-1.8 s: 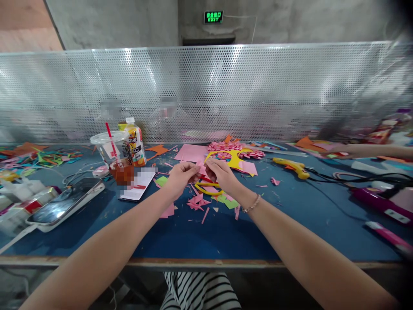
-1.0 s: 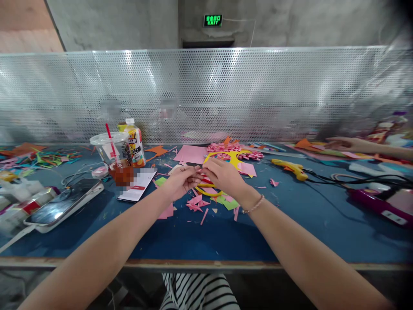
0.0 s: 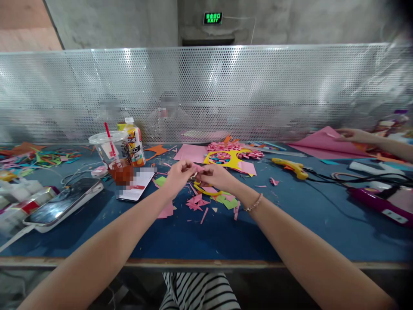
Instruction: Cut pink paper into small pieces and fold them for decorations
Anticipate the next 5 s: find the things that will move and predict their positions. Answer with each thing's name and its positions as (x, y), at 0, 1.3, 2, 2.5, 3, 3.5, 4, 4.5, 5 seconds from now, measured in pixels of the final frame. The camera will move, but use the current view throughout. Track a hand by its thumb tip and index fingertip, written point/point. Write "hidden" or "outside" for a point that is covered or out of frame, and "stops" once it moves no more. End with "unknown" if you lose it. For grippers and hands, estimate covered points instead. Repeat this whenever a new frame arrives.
right hand: (195, 174)/(199, 179) (201, 174)/(198, 175) (198, 172)/(197, 172) (199, 171)/(198, 171) (203, 171)/(198, 174) (201, 171)/(199, 172) (204, 175)/(200, 175) (204, 176)/(195, 173) (198, 166)/(199, 169)

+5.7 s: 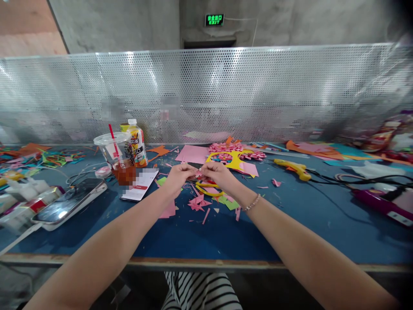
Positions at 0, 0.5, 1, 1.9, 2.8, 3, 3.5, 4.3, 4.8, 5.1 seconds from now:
small folded pink paper piece: (198, 174) (198, 173) (202, 171) (208, 168) (199, 173) (197, 174) hidden hidden hidden hidden
yellow and red handled scissors: (205, 188) (205, 188) (205, 188) (205, 188) (205, 188) (205, 188) (205, 188) (202, 181) (219, 163) (222, 165)
left hand: (200, 170)/(198, 172) (198, 169)/(196, 175) (215, 192)/(229, 180) (197, 177)/(195, 178) (199, 175)/(196, 180) (198, 174)/(197, 180) (191, 179)/(193, 182) (176, 178)/(180, 176) (177, 177)/(181, 172) (186, 181)/(185, 179)
right hand: (199, 171)/(202, 175) (199, 171)/(203, 175) (201, 169)/(206, 172) (210, 165)/(209, 167) (198, 175)/(199, 173) (200, 174)/(199, 173) (203, 180)/(206, 185) (214, 186)/(215, 182) (232, 167)/(233, 164) (234, 169)/(237, 169)

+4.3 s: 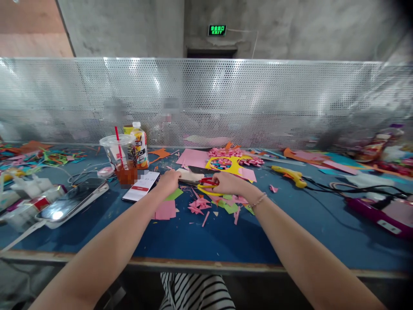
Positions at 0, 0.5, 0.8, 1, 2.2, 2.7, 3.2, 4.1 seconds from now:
yellow and red handled scissors: (203, 184) (220, 167) (222, 170) (222, 174) (224, 179) stops
creased pink paper sheet: (247, 174) hidden hidden hidden (251, 162) (205, 164) (202, 173) (200, 177)
left hand: (177, 180)/(181, 178) (178, 180)/(181, 175) (186, 184)/(185, 182) (185, 183)/(182, 184) (189, 185)/(187, 182) (197, 169)/(198, 168) unknown
right hand: (213, 190)/(215, 186) (231, 172)/(232, 169) (234, 173)/(237, 174) (233, 178)/(234, 178) (258, 162)/(259, 159) (214, 165)/(214, 166) (203, 172)/(207, 174) (203, 173)/(201, 172)

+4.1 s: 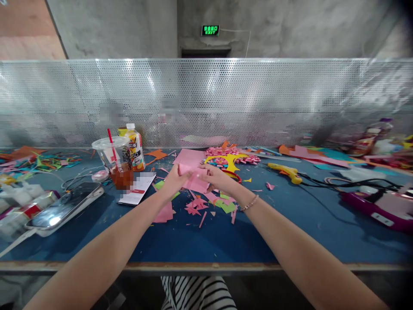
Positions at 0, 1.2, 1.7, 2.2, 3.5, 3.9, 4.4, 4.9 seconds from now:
yellow and red handled scissors: (232, 177) (219, 176) (220, 177) hidden (219, 161) (218, 160) (235, 160) (219, 169)
creased pink paper sheet: (195, 177) (188, 176) (187, 172) (191, 170) (195, 160) (188, 155) (197, 171) (186, 176)
left hand: (193, 171)/(186, 168) (183, 175)/(187, 172) (183, 171)/(184, 169) (182, 172)/(186, 167) (193, 169)/(188, 169) (186, 164)/(183, 165) stops
right hand: (198, 173)/(197, 172) (215, 176)/(215, 175) (226, 181)/(228, 181) unknown

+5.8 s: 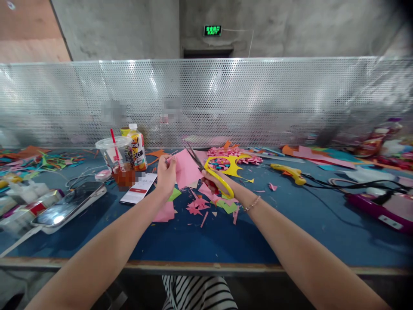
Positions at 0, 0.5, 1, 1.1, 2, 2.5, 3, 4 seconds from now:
yellow and red handled scissors: (206, 171) (203, 173) (203, 174) (203, 174) (214, 163) (221, 172) (223, 175) (224, 174)
creased pink paper sheet: (187, 170) (189, 171) (188, 172) (189, 172) (191, 175) (179, 165) stops
left hand: (174, 158)/(174, 159) (177, 159)/(176, 160) (177, 160)/(176, 160) (177, 160)/(176, 161) (192, 170)/(191, 166) (177, 159)/(177, 159) (175, 158)/(177, 160) (174, 157)/(176, 161)
right hand: (200, 170)/(206, 182) (196, 170)/(206, 184) (192, 172)/(203, 185) (194, 171)/(203, 184) (202, 168)/(210, 167) (219, 163)/(221, 183) (219, 165)/(223, 190) (223, 165)/(228, 188)

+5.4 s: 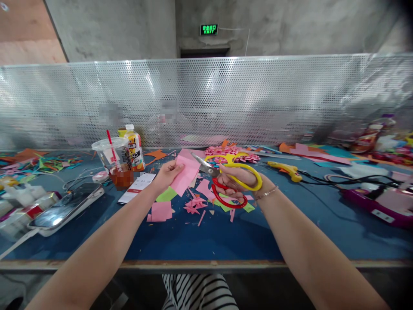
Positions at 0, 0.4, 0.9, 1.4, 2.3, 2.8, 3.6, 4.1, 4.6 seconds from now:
creased pink paper sheet: (185, 175) (185, 174) (185, 175) (187, 176) (187, 177) (190, 179) stops
left hand: (184, 166)/(184, 168) (184, 165)/(183, 169) (184, 165)/(182, 170) (186, 168)/(183, 172) (186, 168)/(185, 172) (188, 169)/(187, 173) (189, 170)/(186, 175) stops
right hand: (217, 165)/(228, 188) (217, 167)/(229, 186) (216, 169)/(228, 185) (219, 167)/(226, 191) (213, 165)/(226, 189) (216, 164)/(224, 193) (217, 162)/(225, 192) (218, 161)/(226, 196) (213, 166)/(225, 191)

